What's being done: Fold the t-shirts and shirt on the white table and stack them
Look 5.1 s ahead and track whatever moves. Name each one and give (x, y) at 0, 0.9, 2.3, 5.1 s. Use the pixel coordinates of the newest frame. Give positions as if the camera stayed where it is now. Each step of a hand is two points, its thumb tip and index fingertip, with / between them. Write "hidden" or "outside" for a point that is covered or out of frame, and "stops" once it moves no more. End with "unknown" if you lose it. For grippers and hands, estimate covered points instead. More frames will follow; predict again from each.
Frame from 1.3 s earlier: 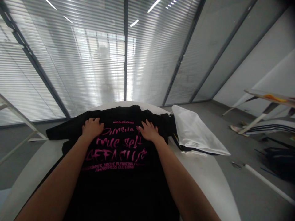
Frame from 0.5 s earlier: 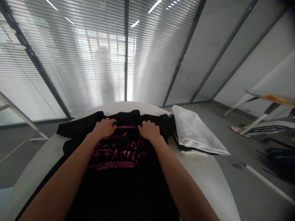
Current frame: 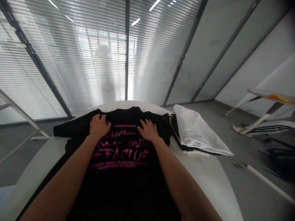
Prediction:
black t-shirt with pink lettering: (121, 149) (119, 157) (123, 168) (123, 166)
left hand: (109, 122)/(106, 116) (103, 165)/(102, 165) (106, 129)/(105, 124) unknown
right hand: (139, 126)/(141, 120) (156, 172)/(149, 161) (134, 141)/(135, 131) (129, 131)/(131, 124)

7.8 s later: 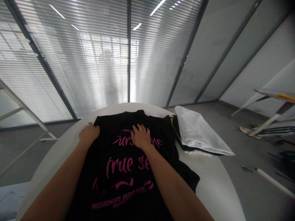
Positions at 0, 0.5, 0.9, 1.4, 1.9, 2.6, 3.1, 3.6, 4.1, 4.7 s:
black t-shirt with pink lettering: (126, 165) (127, 165) (125, 160) (122, 158) (122, 157) (123, 158) stops
left hand: (97, 126)/(92, 126) (94, 124)/(92, 124) (85, 125)/(83, 125) (79, 125)/(76, 125) (109, 128)/(107, 122) (111, 128)/(109, 122) (110, 128)/(110, 122) (110, 128)/(110, 122) (116, 130)/(120, 125) (135, 143)/(136, 147)

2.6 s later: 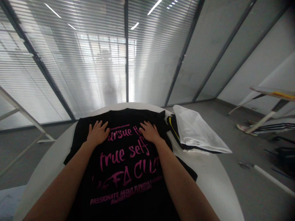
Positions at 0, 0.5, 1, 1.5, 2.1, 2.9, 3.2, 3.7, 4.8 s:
left hand: (109, 128)/(108, 122) (109, 129)/(108, 123) (109, 128)/(108, 123) (115, 130)/(118, 125) (133, 143)/(135, 147) (136, 145)/(141, 141) stops
right hand: (140, 128)/(140, 123) (161, 121)/(161, 118) (163, 121)/(161, 119) (159, 125)/(157, 120) (160, 122)/(159, 118) (162, 127)/(161, 124) (164, 126)/(169, 118) (167, 122)/(163, 117) (173, 114)/(171, 109)

